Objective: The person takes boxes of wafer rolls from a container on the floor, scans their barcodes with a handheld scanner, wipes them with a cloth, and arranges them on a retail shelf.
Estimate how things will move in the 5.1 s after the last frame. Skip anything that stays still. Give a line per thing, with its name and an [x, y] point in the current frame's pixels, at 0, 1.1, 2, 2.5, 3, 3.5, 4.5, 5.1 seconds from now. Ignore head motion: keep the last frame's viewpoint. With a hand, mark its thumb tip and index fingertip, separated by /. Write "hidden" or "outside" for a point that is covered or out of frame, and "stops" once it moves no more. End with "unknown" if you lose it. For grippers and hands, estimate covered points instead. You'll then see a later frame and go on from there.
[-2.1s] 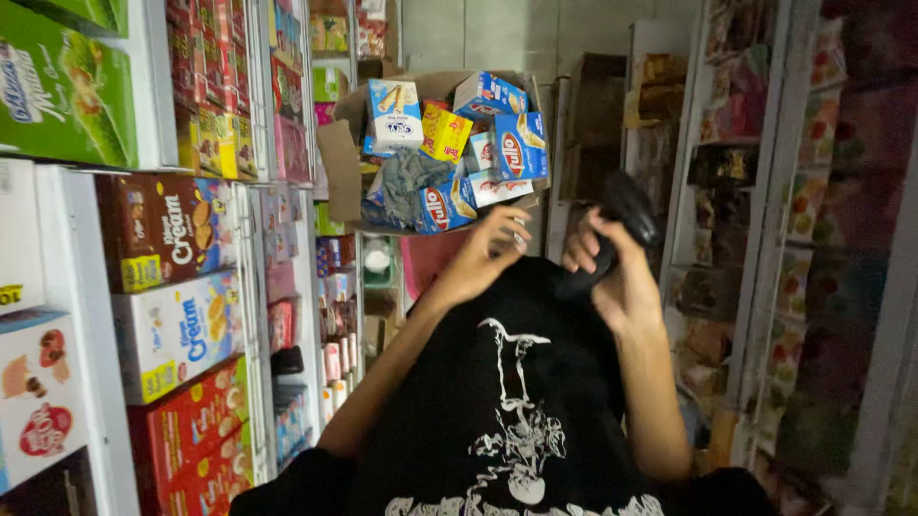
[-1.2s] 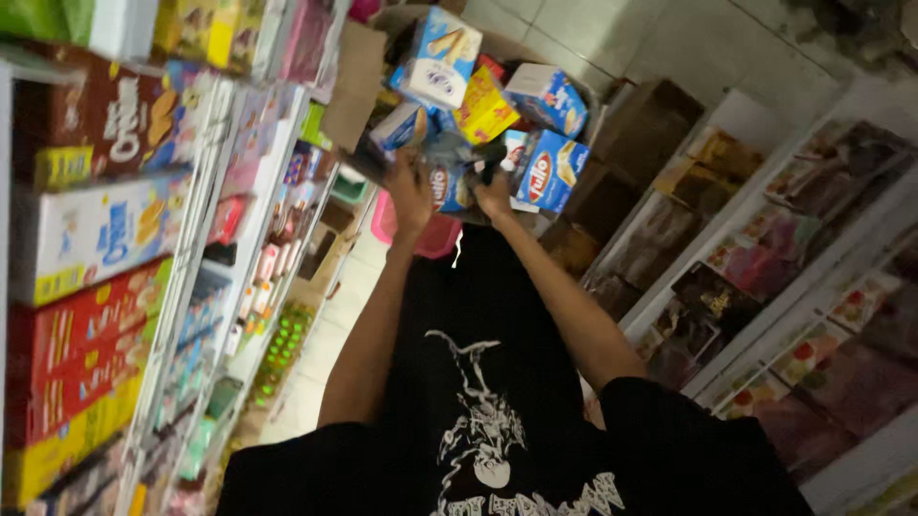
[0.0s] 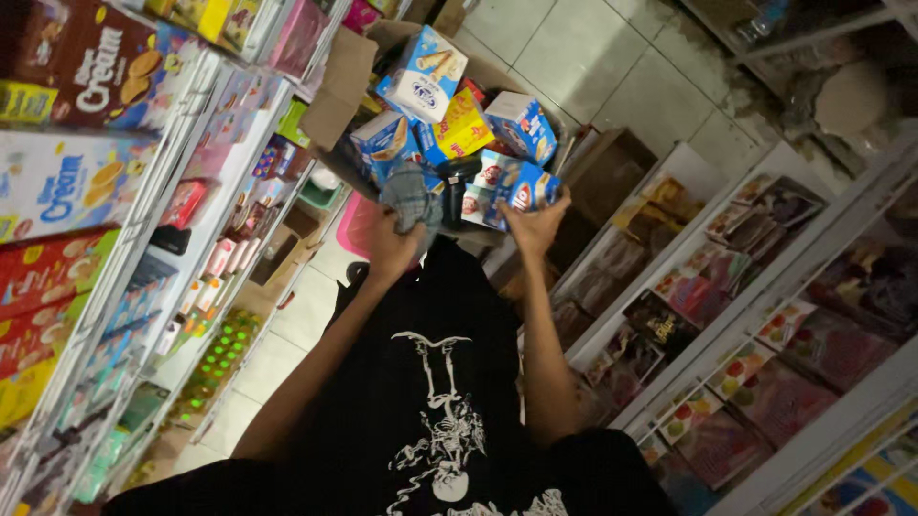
grey and blue checked cloth: [410, 198] [140, 468] outside outside outside outside outside [229, 475]
blue Fullo wafer roll box: [526, 193] [315, 372] outside outside outside outside outside [235, 412]
left hand: [419, 223]/[415, 211] [263, 454]/[265, 418] outside outside outside outside outside [239, 460]/[233, 443]
right hand: [498, 199]/[557, 181] [290, 346]/[282, 341] outside outside outside outside/[134, 509] outside [240, 423]/[262, 365]

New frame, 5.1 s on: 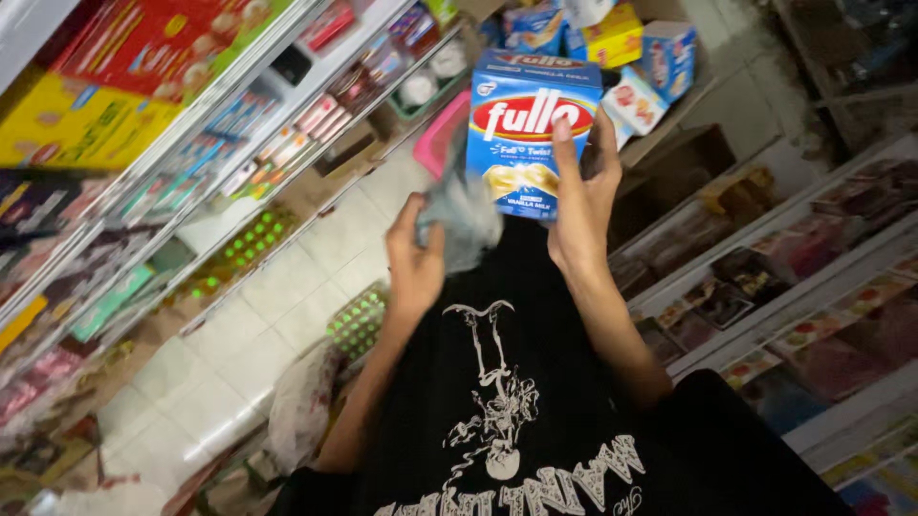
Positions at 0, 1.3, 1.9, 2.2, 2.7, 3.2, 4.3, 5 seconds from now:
black handheld barcode scanner: hidden [588, 94] [650, 44] [620, 51] [508, 88] [326, 234] [284, 498] outside
grey and blue checked cloth: [460, 215] [518, 212] [577, 164] [574, 163] [499, 209] hidden outside outside
blue Fullo wafer roll box: [531, 136] [468, 147] [551, 75] [564, 80] [437, 172] [338, 295] outside outside
left hand: [439, 225]/[439, 207] [434, 191]/[454, 175] [529, 111]/[541, 104] [548, 112]/[532, 96] [430, 197]/[433, 174] [316, 328]/[324, 291] outside outside
right hand: [565, 128]/[576, 102] [566, 92]/[624, 92] [655, 45]/[636, 37] [615, 65]/[607, 54] [503, 122]/[493, 108] [338, 306]/[309, 271] outside outside

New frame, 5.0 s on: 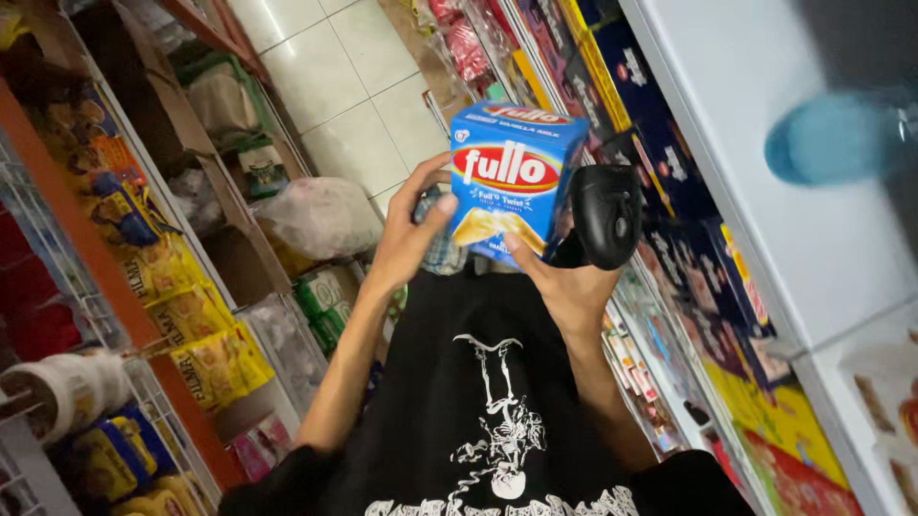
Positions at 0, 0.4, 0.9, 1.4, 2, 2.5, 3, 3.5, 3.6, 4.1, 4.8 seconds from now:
black handheld barcode scanner: [602, 218] [500, 52] outside outside outside outside outside outside outside outside [493, 359]
grey and blue checked cloth: [440, 244] [421, 146] [310, 6] outside outside outside outside outside outside outside [516, 308]
blue Fullo wafer roll box: [512, 179] [386, 31] outside outside outside outside outside outside outside outside hidden
left hand: [458, 204]/[456, 157] [408, 89]/[382, 54] outside outside outside outside outside outside outside outside [517, 324]/[553, 322]
right hand: [508, 237]/[553, 199] [455, 72]/[451, 39] [361, 10]/[377, 18] outside outside outside outside outside outside outside [493, 328]/[500, 339]

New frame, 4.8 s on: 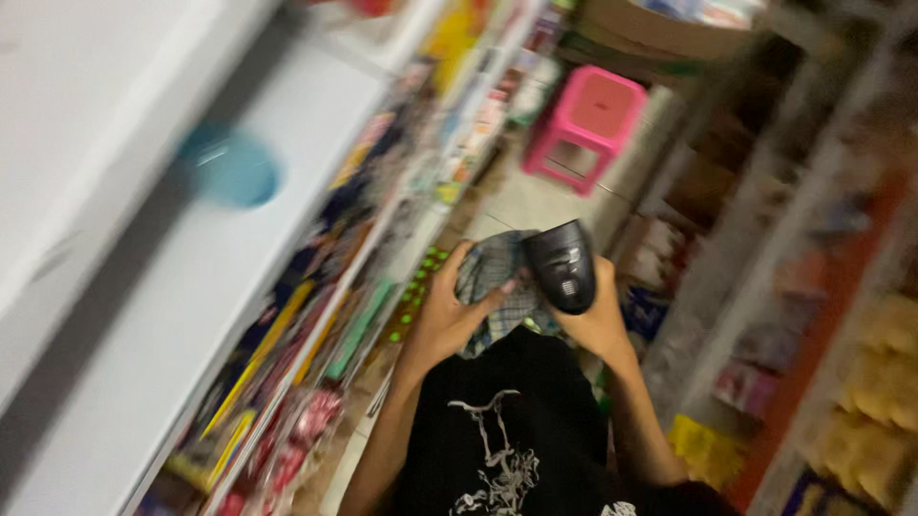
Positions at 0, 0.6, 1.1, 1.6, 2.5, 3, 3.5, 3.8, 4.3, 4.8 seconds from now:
black handheld barcode scanner: [561, 267] [858, 225] outside outside outside outside outside outside outside outside
grey and blue checked cloth: [502, 290] [772, 196] [861, 88] outside outside [771, 32] outside outside outside [894, 41]
left hand: [515, 284]/[493, 242] [811, 157]/[808, 154] [847, 62]/[869, 92] outside outside [753, 26]/[751, 30] outside outside outside [890, 13]/[865, 3]
right hand: [533, 286]/[539, 269] [785, 239]/[815, 219] outside outside outside outside outside outside outside outside

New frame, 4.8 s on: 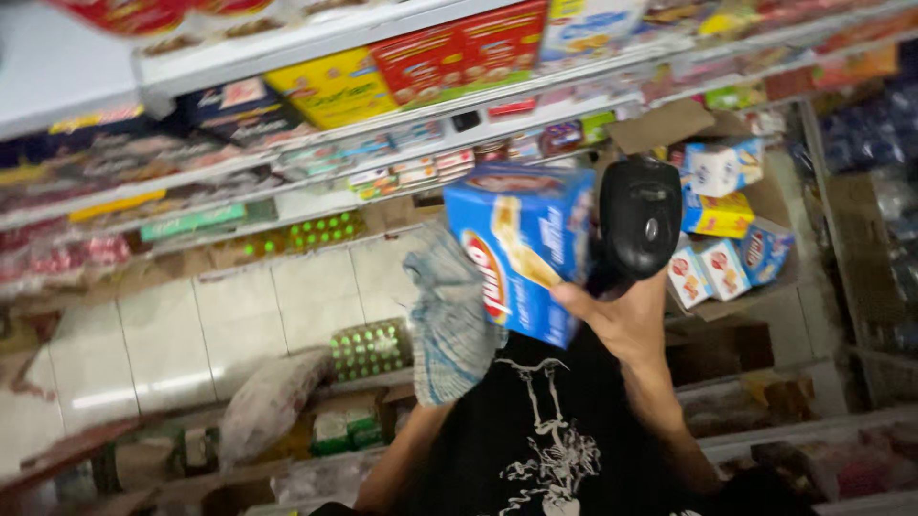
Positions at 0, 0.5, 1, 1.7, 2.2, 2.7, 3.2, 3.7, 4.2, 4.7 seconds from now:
black handheld barcode scanner: [637, 219] [417, 278] [327, 327] [372, 293] [405, 238] [439, 220] [394, 203] [296, 258] [207, 308] outside
grey and blue checked cloth: [452, 315] [323, 375] [290, 404] [304, 367] [318, 322] [349, 325] [370, 340] [305, 356] [210, 464] outside
blue Fullo wafer roll box: [519, 251] [415, 335] [349, 391] [369, 358] [380, 300] [401, 273] [368, 240] [325, 241] [217, 356] [45, 423]
left hand: [449, 288]/[484, 273] [236, 384]/[272, 342] [206, 438]/[236, 393] [227, 395]/[257, 357] [281, 327]/[310, 295] [325, 326]/[354, 292] [334, 331]/[370, 296] [263, 362]/[288, 316] [188, 490]/[201, 421] outside/[80, 483]
right hand: [557, 289]/[619, 213] [421, 351]/[402, 298] [328, 388]/[323, 346] [362, 350]/[361, 312] [382, 283]/[388, 236] [412, 259]/[422, 218] [375, 264]/[379, 198] [316, 219]/[288, 222] [265, 376]/[203, 339] [7, 444]/outside

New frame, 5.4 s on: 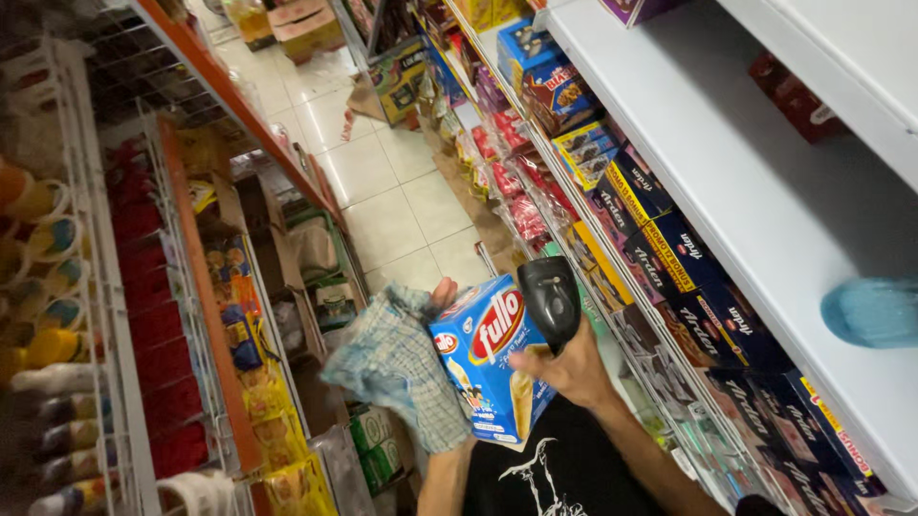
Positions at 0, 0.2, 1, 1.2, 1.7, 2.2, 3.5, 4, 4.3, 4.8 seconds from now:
black handheld barcode scanner: [549, 301] [527, 287] [531, 120] [504, 126] [499, 139] [532, 257] [551, 481] [562, 451] [629, 461] [628, 321]
grey and blue checked cloth: [399, 361] [432, 342] [439, 237] [395, 205] [368, 165] [385, 172] [563, 260] [573, 255] [536, 244] [455, 244]
blue Fullo wafer roll box: [492, 358] [485, 323] [476, 145] [448, 160] [440, 138] [485, 196] [610, 298] [620, 294] [574, 303] [571, 234]
left hand: [411, 330]/[438, 284] [427, 292]/[453, 259] [436, 212]/[459, 212] [401, 158]/[425, 156] [400, 181]/[418, 179] [458, 199]/[467, 174] [577, 285]/[577, 289] [591, 285]/[591, 284] [582, 300]/[593, 284] [489, 241]/[555, 169]
right hand: [511, 360]/[524, 304] [489, 365]/[506, 285] [488, 137]/[507, 122] [458, 155]/[483, 133] [462, 132]/[469, 128] [488, 210]/[524, 216] [518, 467]/[538, 465] [534, 437]/[544, 439] [591, 420]/[618, 416] [542, 257]/[608, 261]

